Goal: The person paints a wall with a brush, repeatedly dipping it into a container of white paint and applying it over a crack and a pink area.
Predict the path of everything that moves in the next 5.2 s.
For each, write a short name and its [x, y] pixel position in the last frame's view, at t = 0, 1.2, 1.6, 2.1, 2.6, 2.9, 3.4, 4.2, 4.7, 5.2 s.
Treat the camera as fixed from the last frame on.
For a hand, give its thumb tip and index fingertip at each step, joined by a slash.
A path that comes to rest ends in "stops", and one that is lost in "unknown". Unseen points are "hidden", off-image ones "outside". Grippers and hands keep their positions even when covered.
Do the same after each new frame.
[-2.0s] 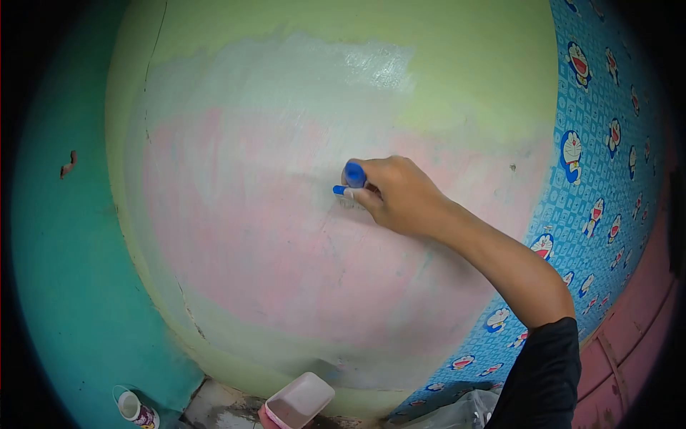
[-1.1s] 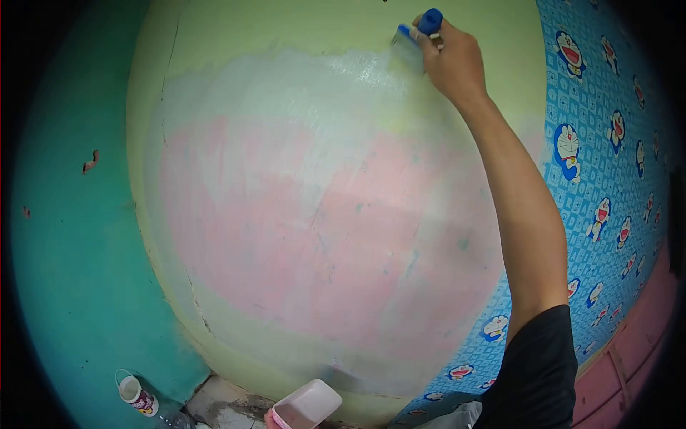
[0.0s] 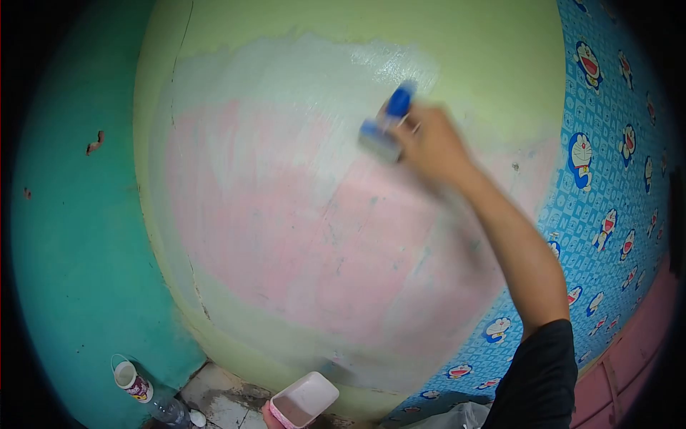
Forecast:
blue-handled paintbrush: [388, 121] [350, 192] [425, 41] [280, 242] [305, 205] [285, 234] [257, 281] [273, 305] [349, 377] [402, 401]
pink rectangular paint container: [303, 400] [284, 393] [264, 384] [251, 383] [239, 377] [233, 375] [229, 376] [234, 378] [273, 383] [358, 396]
left hand: [268, 400]/[289, 393] [251, 387]/[277, 383] [233, 374]/[258, 372] [222, 370]/[247, 372] [212, 365]/[234, 365] [207, 364]/[228, 364] [202, 367]/[224, 365] [207, 369]/[229, 369] [239, 370]/[263, 371] [321, 381]/[349, 378]
right hand: [392, 125]/[392, 117] [356, 207]/[344, 202] [423, 33]/[430, 25] [291, 255]/[279, 242] [311, 221]/[304, 212] [290, 243]/[285, 224] [260, 296]/[254, 288] [279, 313]/[275, 302] [353, 379]/[358, 374] [407, 401]/[412, 397]

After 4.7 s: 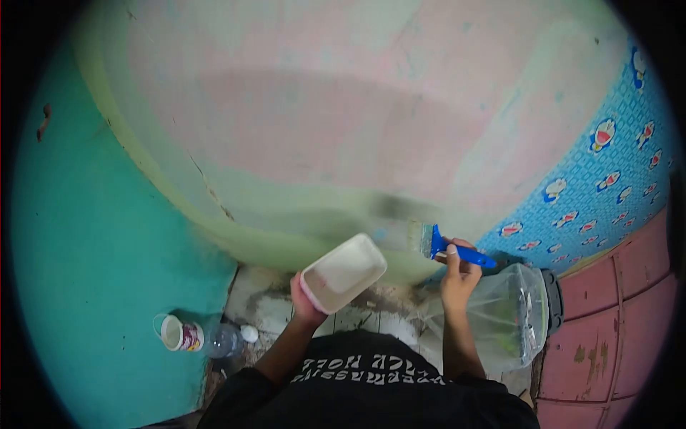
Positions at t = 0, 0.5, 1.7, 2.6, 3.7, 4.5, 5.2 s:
blue-handled paintbrush: [445, 246] [504, 267] [486, 273] [502, 265] [594, 73] [540, 14] [518, 15]
pink rectangular paint container: [343, 273] [446, 266] [466, 274] [466, 270] [432, 260] [395, 261] [394, 264]
left hand: [299, 271]/[326, 262] [407, 256]/[432, 245] [431, 269]/[448, 254] [432, 268]/[453, 255] [393, 260]/[416, 247] [356, 261]/[384, 249] [354, 263]/[384, 253]
right hand: [452, 247]/[454, 240] [508, 266]/[512, 261] [486, 270]/[490, 265] [516, 258]/[514, 253] [617, 82]/[611, 70] [553, 28]/[545, 10] [532, 36]/[525, 20]

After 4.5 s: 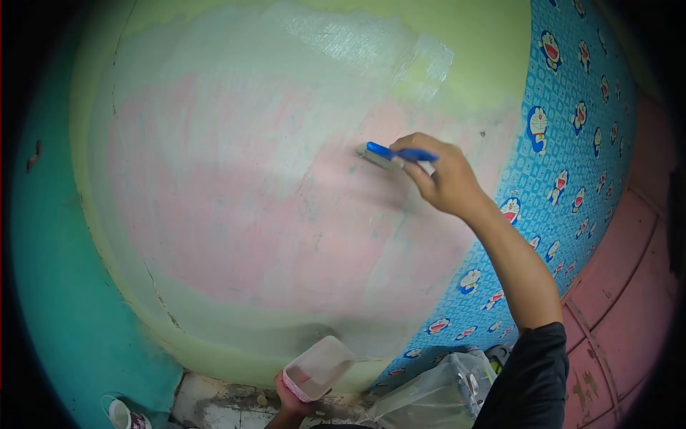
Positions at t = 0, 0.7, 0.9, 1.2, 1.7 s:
blue-handled paintbrush: [392, 154] [375, 162] [436, 73] [426, 69] [461, 40]
right hand: [405, 163]/[396, 148] [389, 176]/[378, 166] [444, 68]/[443, 60] [438, 84]/[430, 66] [466, 37]/[467, 31]

